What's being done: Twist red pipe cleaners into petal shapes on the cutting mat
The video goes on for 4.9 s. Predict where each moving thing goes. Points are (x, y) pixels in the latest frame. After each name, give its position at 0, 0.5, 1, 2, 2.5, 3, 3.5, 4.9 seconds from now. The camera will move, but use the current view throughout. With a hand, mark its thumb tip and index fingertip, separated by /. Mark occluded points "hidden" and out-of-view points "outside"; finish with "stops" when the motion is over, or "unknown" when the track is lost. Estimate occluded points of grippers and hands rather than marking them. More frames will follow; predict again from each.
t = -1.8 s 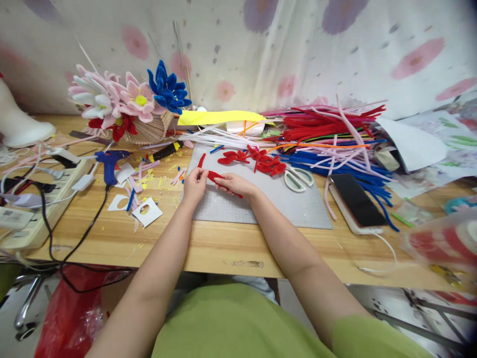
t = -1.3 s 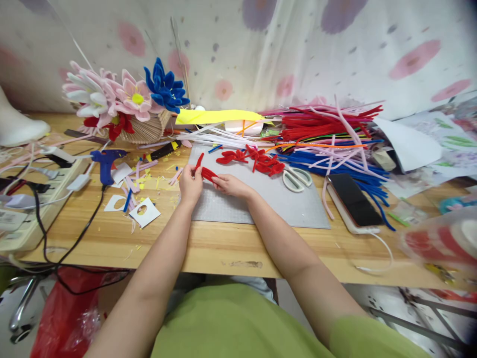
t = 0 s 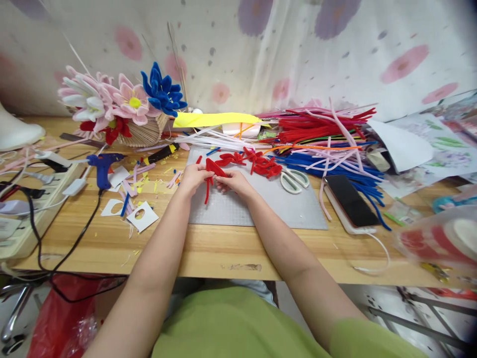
red pipe cleaner petal bundle: (214, 172) (214, 171) (215, 172) (221, 177) (228, 179) (227, 181) (230, 180) (231, 180)
left hand: (217, 173)/(213, 171) (220, 171)/(213, 169) (218, 167)/(213, 169) (222, 170)/(227, 172) (227, 175)/(232, 179) (227, 178)/(232, 180) (228, 178)/(231, 178) (232, 177)/(234, 180)
right hand: (214, 177)/(214, 178) (217, 176)/(214, 176) (215, 177)/(213, 179) (224, 167)/(224, 171) (227, 165)/(230, 172) stops

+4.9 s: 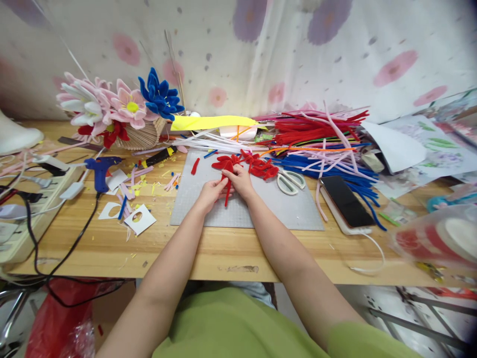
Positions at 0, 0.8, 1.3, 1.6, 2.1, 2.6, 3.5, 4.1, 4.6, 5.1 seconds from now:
red pipe cleaner petal bundle: (228, 182) (229, 179) (229, 178) (229, 179) (229, 179) (228, 180) (220, 177) stops
left hand: (229, 180)/(231, 182) (224, 180)/(222, 180) (218, 175)/(217, 178) (228, 183)/(223, 183) (226, 183)/(226, 182) (230, 181)/(230, 182) (224, 180)/(223, 180) stops

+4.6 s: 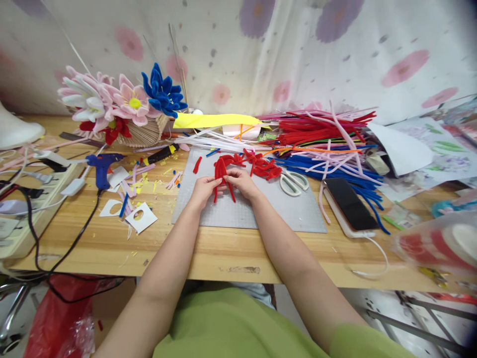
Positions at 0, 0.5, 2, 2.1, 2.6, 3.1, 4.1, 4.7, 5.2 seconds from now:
left hand: (222, 180)/(224, 179) (223, 179)/(224, 178) (229, 176)/(233, 178) (228, 177)/(233, 177) (227, 178)/(230, 179) (230, 181)/(232, 180) (222, 176)/(225, 176) (214, 173)/(217, 174) (218, 172)/(220, 175)
right hand: (223, 177)/(222, 177) (221, 177)/(219, 177) (223, 168)/(223, 170) (223, 167)/(223, 170) (223, 172)/(219, 175) (221, 170)/(223, 175) (226, 163)/(218, 172) (217, 179)/(214, 172) (223, 169)/(223, 166)

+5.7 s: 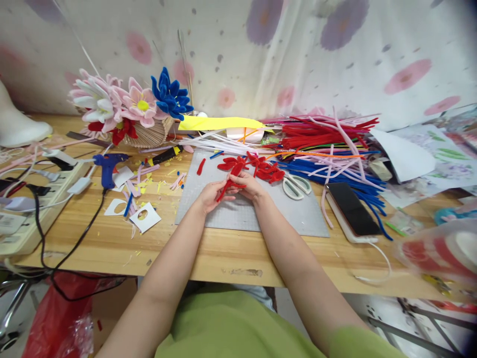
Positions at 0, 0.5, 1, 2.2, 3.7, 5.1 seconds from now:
red pipe cleaner petal bundle: (230, 180) (232, 180) (232, 179) (229, 178) (228, 175) (218, 177)
left hand: (228, 182)/(235, 182) (230, 183)/(235, 186) (231, 181)/(234, 184) (229, 180)/(232, 182) (228, 179)/(230, 180) (227, 178)/(221, 178)

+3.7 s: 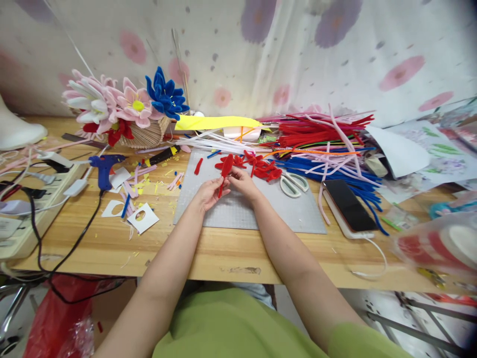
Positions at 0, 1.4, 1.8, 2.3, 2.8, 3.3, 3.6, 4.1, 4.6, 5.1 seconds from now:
red pipe cleaner petal bundle: (225, 174) (215, 176) (213, 175) (211, 175) (210, 173) (208, 172) (211, 173) (212, 173) (215, 176) (216, 175)
left hand: (225, 178)/(227, 179) (224, 177)/(218, 177) (222, 174)/(216, 176) (221, 175)/(217, 177) (217, 173)/(215, 176) (214, 168)/(213, 174) (218, 169)/(215, 175) (218, 171)/(215, 176) (222, 174)/(219, 179) (225, 176)/(225, 181)
right hand: (227, 178)/(221, 175) (222, 177)/(226, 173) (219, 179)/(224, 175) (220, 177)/(223, 171) (215, 176)/(220, 181) (215, 176)/(216, 177) (219, 173)/(219, 176) (219, 180)/(220, 180) (223, 182)/(221, 180) (222, 174)/(219, 189)

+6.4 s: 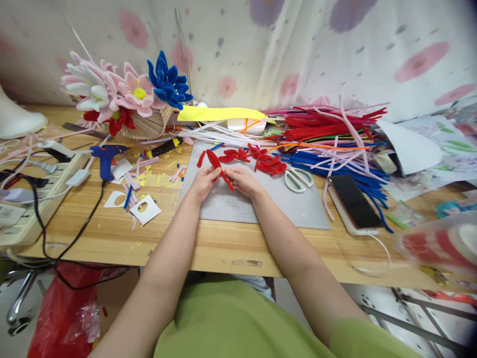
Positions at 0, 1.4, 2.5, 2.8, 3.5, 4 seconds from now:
red pipe cleaner petal bundle: (218, 167) (216, 167) (226, 179) (231, 174) (227, 181) hidden
left hand: (223, 168)/(222, 171) (221, 169)/(216, 175) (232, 178)/(228, 182) (236, 179)/(231, 184) (234, 173)/(233, 181) (223, 164)/(225, 169)
right hand: (225, 170)/(224, 177) (218, 177)/(219, 182) (225, 169)/(226, 173) (230, 161)/(231, 165) (223, 169)/(226, 166) unknown

